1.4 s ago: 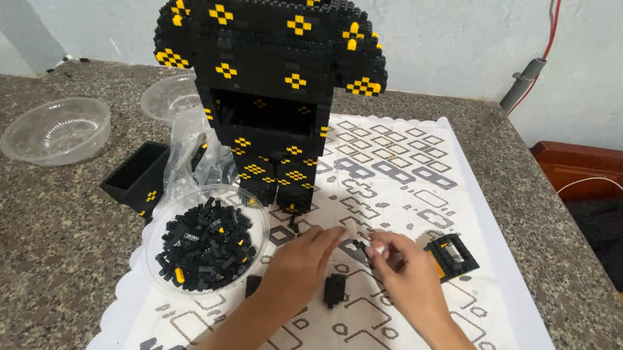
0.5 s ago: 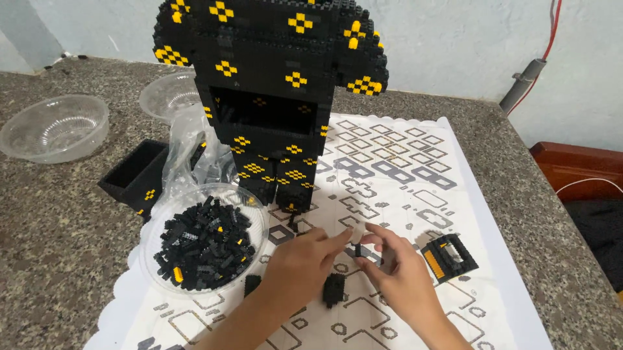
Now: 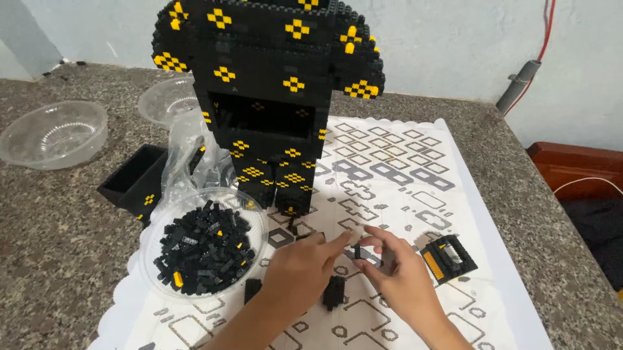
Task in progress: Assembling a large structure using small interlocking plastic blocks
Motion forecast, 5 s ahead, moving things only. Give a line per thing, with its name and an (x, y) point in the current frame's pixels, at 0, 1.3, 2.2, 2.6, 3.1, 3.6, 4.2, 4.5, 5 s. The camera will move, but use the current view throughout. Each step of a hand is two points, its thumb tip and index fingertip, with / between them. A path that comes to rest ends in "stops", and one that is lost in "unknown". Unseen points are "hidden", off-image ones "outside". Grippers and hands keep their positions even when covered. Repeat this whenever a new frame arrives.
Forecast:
small white plastic hammer: (353, 235) (361, 229) (352, 231) (344, 242) (332, 236) stops
left hand: (334, 255)/(351, 234) (338, 249)/(354, 224) (331, 257)/(347, 227) (330, 247)/(337, 231) (221, 222)/(230, 216) (232, 216)/(236, 215) (313, 226)/(315, 213) (333, 240)/(341, 234) (340, 248)/(345, 242)
right hand: (357, 262)/(363, 230) (357, 263)/(363, 231) (357, 263)/(362, 232) (355, 265)/(356, 240) (354, 266)/(353, 240) (357, 266)/(354, 241) (357, 260)/(356, 233) (353, 264)/(350, 243) (355, 261)/(348, 247)

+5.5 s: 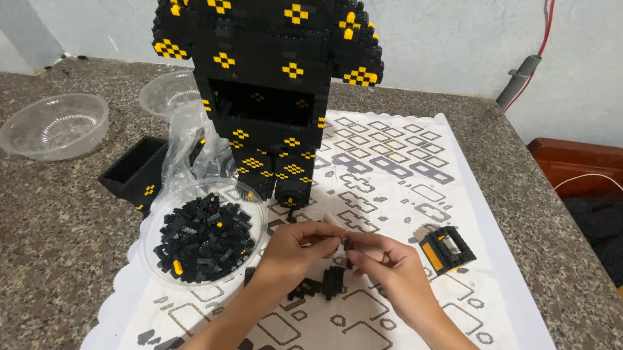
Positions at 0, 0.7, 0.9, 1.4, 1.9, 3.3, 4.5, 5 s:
small white plastic hammer: (331, 220) (331, 220) (331, 220) (331, 220) (331, 220) (334, 226) (360, 224) (354, 236)
left hand: (337, 239)/(345, 235) (342, 242)/(346, 234) (342, 242)/(346, 234) (343, 242)/(345, 234) (344, 244)/(346, 239) (325, 237)/(321, 229) (339, 244)/(356, 223) (337, 252)/(350, 233)
right hand: (350, 255)/(343, 236) (351, 254)/(347, 236) (352, 254)/(349, 237) (351, 254)/(348, 237) (351, 256)/(350, 237) (357, 249)/(358, 239) (350, 261)/(359, 237) (350, 258)/(360, 224)

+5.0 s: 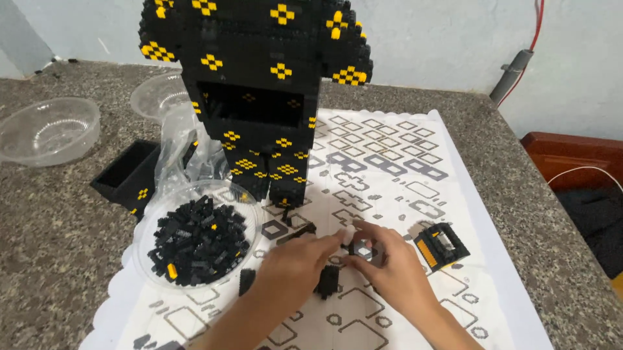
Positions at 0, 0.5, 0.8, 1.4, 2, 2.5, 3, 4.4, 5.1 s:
small white plastic hammer: (347, 235) (352, 231) (342, 221) (342, 231) (334, 222) stops
left hand: (331, 252)/(344, 233) (329, 253)/(348, 229) (316, 242)/(334, 217) (325, 247)/(337, 229) (321, 248)/(330, 225) (326, 249)/(334, 230) (334, 252)/(329, 254) (233, 226)/(229, 233) (294, 207)/(303, 194)
right hand: (344, 258)/(354, 223) (346, 260)/(354, 229) (346, 258)/(353, 222) (346, 260)/(350, 229) (351, 259)/(353, 234) (349, 257)/(351, 228) (345, 268)/(339, 238) (348, 252)/(346, 235) (348, 251)/(347, 230)

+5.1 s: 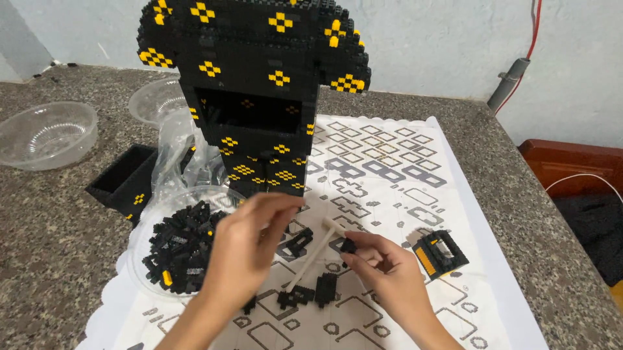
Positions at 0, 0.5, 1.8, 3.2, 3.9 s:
left hand: (291, 214)/(301, 201) (330, 248)/(340, 240) (337, 249)/(343, 239) (337, 252)/(340, 244) (332, 249)/(335, 238)
right hand: (346, 258)/(345, 237) (347, 254)/(346, 241) (370, 241)/(363, 229) (364, 242)/(356, 233) (357, 247)/(353, 236)

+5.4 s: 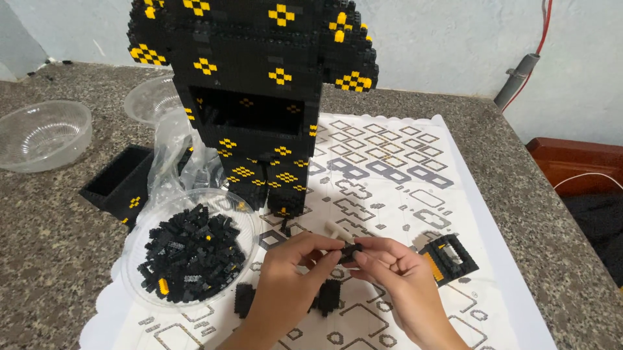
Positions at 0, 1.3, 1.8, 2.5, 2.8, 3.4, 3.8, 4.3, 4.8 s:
small white plastic hammer: (337, 231) (337, 231) (329, 243) (350, 237) (348, 240) (355, 237) (352, 241) (346, 229) (350, 239)
left hand: (336, 254)/(344, 248) (334, 258)/(344, 253) (324, 257)/(316, 251) (331, 251)/(337, 242) (321, 267)/(334, 243) (326, 259)/(343, 236) (321, 263)/(337, 241) (323, 251)/(341, 231) (323, 258)/(336, 242)

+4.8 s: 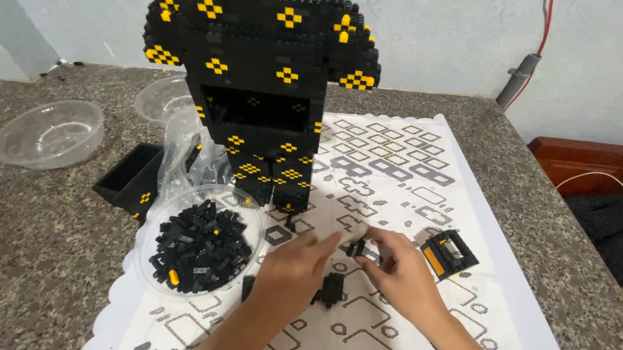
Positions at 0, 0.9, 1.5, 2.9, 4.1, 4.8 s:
small white plastic hammer: (352, 233) (317, 196) (291, 232) (303, 200) (355, 221) (335, 218)
small black block assembly: (356, 247) (356, 243) (380, 219) (356, 240) (353, 244) (365, 244)
left hand: (326, 250)/(339, 235) (309, 224)/(320, 210) (287, 210)/(301, 234) (307, 209)/(314, 214) (336, 246)/(351, 217) (327, 244)/(335, 228)
right hand: (358, 260)/(364, 234) (360, 257)/(360, 232) (384, 240)/(389, 207) (362, 255)/(362, 232) (357, 255)/(361, 223) (367, 252)/(360, 234)

